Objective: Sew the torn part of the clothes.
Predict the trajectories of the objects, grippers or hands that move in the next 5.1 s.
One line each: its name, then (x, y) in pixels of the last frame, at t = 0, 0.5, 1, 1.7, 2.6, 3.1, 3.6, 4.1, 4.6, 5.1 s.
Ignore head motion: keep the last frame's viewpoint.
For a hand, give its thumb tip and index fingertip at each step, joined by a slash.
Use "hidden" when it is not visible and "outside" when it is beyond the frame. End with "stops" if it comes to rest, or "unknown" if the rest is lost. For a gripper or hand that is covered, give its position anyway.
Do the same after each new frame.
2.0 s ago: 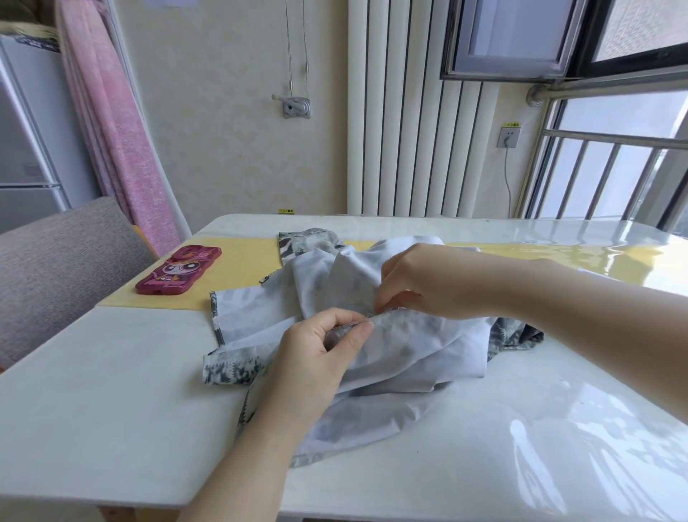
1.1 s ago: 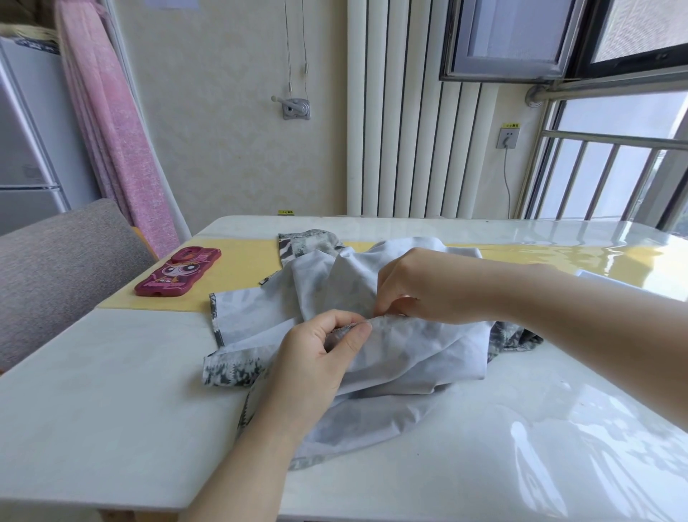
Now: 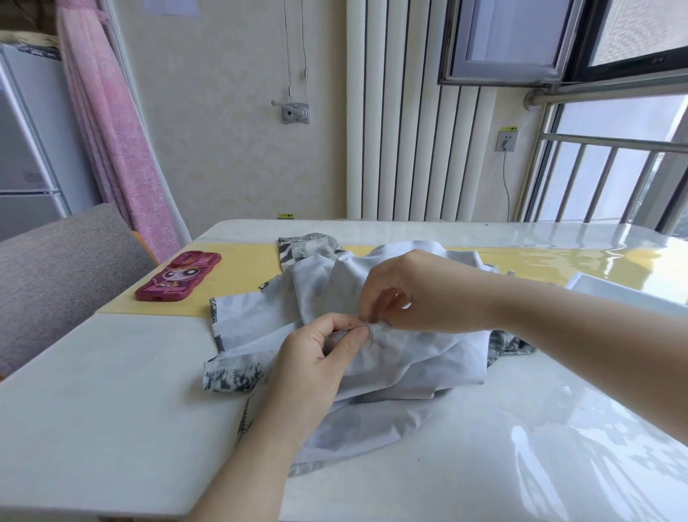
sewing needle with white thread: hidden (369, 331) (392, 273) (379, 308) (391, 299) (405, 286) (439, 270) (458, 263) (366, 335) (367, 331)
left hand: (366, 326)/(375, 328) (358, 319)/(372, 320) (349, 313)/(358, 321) (348, 313)/(357, 318) (350, 315)/(359, 320) (350, 316)/(359, 321) (349, 314)/(354, 321) (358, 324)/(359, 330) (354, 322)/(355, 329) (354, 321)/(355, 330)
right hand: (386, 311)/(358, 322) (379, 324)/(370, 317) (390, 274)/(394, 290) (353, 333)/(371, 338) (349, 331)/(369, 336) (382, 293)/(411, 309) (425, 294)/(423, 293) (441, 279)/(442, 279) (382, 336)/(368, 365) (381, 332)/(370, 358)

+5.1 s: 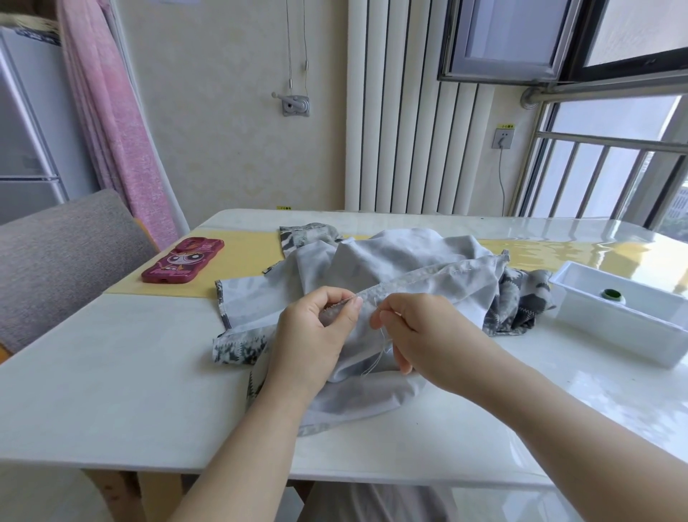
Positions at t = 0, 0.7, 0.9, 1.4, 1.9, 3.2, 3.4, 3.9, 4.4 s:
sewing needle with white thread: (371, 306) (368, 298) (358, 291) (353, 280) (359, 264) (415, 196) (407, 195) (359, 257) (370, 266)
right hand: (384, 306)/(374, 331) (372, 301)/(370, 317) (369, 309)/(374, 310) (382, 268)/(382, 273) (362, 253)/(366, 265) (435, 196)/(432, 206) (423, 196)/(419, 206) (374, 255)/(377, 263) (389, 266)/(389, 271)

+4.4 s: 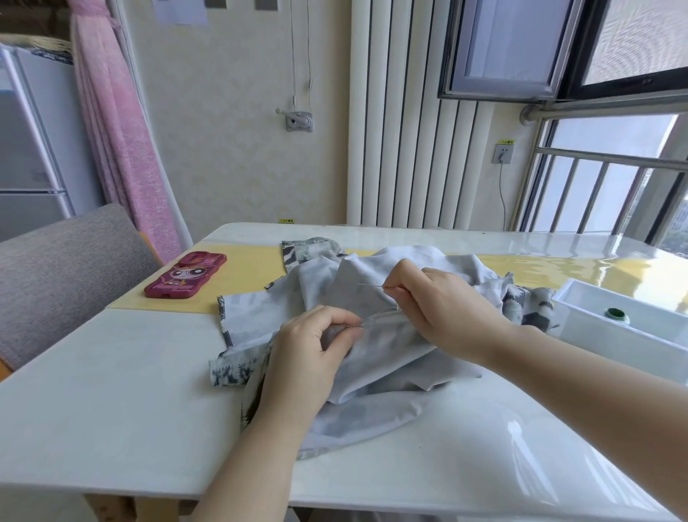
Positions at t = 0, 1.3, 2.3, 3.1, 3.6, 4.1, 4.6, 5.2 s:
sewing needle with white thread: (372, 285) (394, 309) (384, 306) (371, 332) (369, 339) (361, 325) (393, 296) (387, 284)
left hand: (357, 327)/(361, 326) (365, 320)/(368, 325) (362, 318)/(363, 331) (365, 318)/(368, 331) (361, 315)/(366, 323) (363, 306)/(365, 320) (351, 312)/(356, 324) (347, 312)/(353, 322)
right hand: (391, 286)/(391, 290) (390, 295)/(379, 309) (386, 292)/(373, 305) (373, 291)/(360, 297) (376, 278)/(357, 266) (364, 302)/(358, 309) (364, 314)/(375, 323) (379, 285)/(405, 298)

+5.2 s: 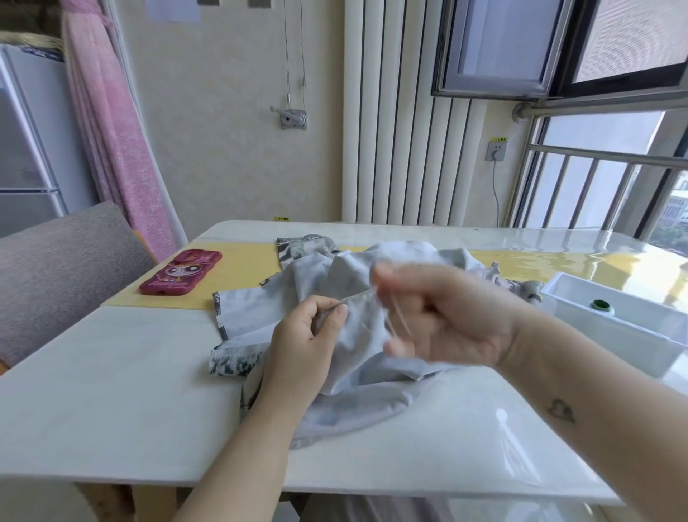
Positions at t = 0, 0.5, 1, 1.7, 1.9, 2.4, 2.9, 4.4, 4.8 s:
gray patterned garment: (365, 339) (363, 344) (349, 341) (366, 338) (366, 337) (359, 339) (344, 347) (345, 346) (356, 343)
sewing needle with white thread: (376, 274) (371, 289) (347, 304) (416, 258) (424, 263) (366, 294) (341, 326) (333, 311) (333, 300)
left hand: (340, 305)/(346, 315) (342, 303)/(347, 312) (341, 305)/(345, 314) (342, 304)/(344, 311) (344, 311)/(346, 317) (336, 313)/(339, 322) (334, 314)/(336, 320) (328, 309)/(332, 317) (335, 312)/(337, 309)
right hand: (369, 276)/(394, 288) (339, 319)/(351, 321) (340, 313)/(360, 319) (404, 277)/(406, 279) (408, 282)/(413, 285) (382, 300)/(361, 313) (359, 330)/(340, 346) (334, 324)/(333, 321) (329, 286)/(353, 302)

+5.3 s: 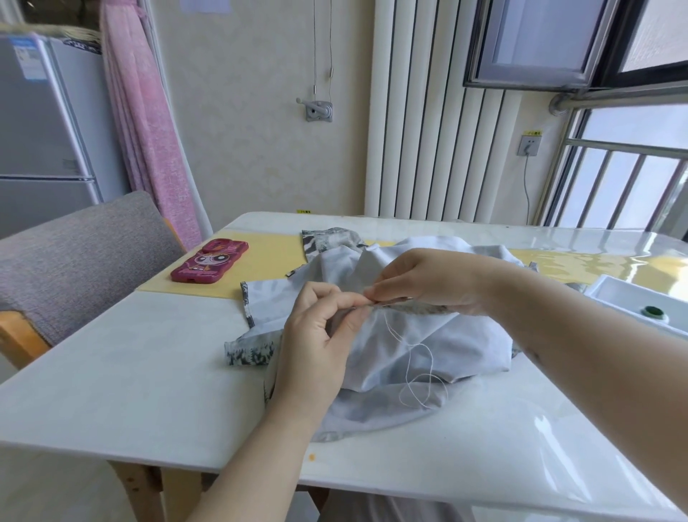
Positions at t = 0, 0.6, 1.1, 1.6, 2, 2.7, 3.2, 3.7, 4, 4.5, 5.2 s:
gray patterned garment: (387, 338) (384, 334) (389, 331) (387, 332) (388, 332) (404, 336) (409, 321) (408, 308) (415, 304) (418, 301) (412, 299)
sewing needle with white thread: (365, 291) (422, 194) (412, 201) (386, 219) (371, 252) (405, 246) (430, 234) (427, 220) (426, 209) (421, 206) (430, 190)
left hand: (366, 306)/(373, 303) (358, 304)/(366, 305) (356, 304)/(360, 310) (356, 303)/(361, 308) (363, 299)/(366, 299) (379, 299)/(379, 301) (394, 263)/(394, 267) (395, 253)/(396, 253) (405, 240)/(402, 255) (412, 244)/(409, 248) (401, 240)/(404, 244)
right hand: (361, 295)/(383, 313) (393, 205)/(396, 207) (404, 200)/(411, 210) (402, 221)/(400, 224) (381, 250)/(392, 259) (418, 257)/(421, 266) (438, 244)/(442, 249) (432, 231)/(438, 237) (431, 220)/(435, 229) (426, 212)/(432, 221) (439, 196)/(439, 211)

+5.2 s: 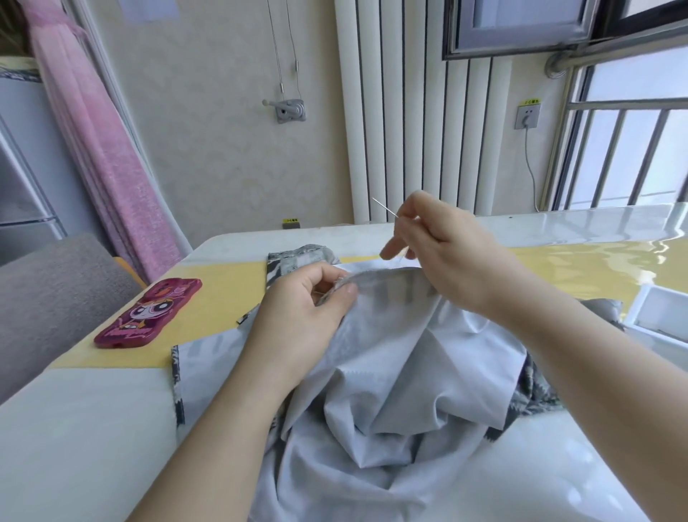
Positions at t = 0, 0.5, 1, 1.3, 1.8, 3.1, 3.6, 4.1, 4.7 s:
sewing needle with white thread: (385, 208) (408, 214) (415, 225) (405, 228) (387, 268) (389, 288) (385, 292) (370, 293) (344, 309)
left hand: (355, 280)/(360, 287) (358, 279)/(364, 288) (374, 288)/(373, 294) (371, 295)/(373, 298) (370, 295)/(374, 299) (367, 300)/(371, 300) (380, 303)/(376, 302) (379, 311)/(366, 301) (355, 279)/(365, 278)
right hand: (399, 214)/(400, 237) (375, 274)/(405, 247) (378, 279)/(425, 253) (402, 239)/(430, 260) (393, 265)/(368, 289) (386, 284)/(380, 297) (388, 293)/(377, 305) (372, 295)/(357, 301) (352, 290)/(352, 291)

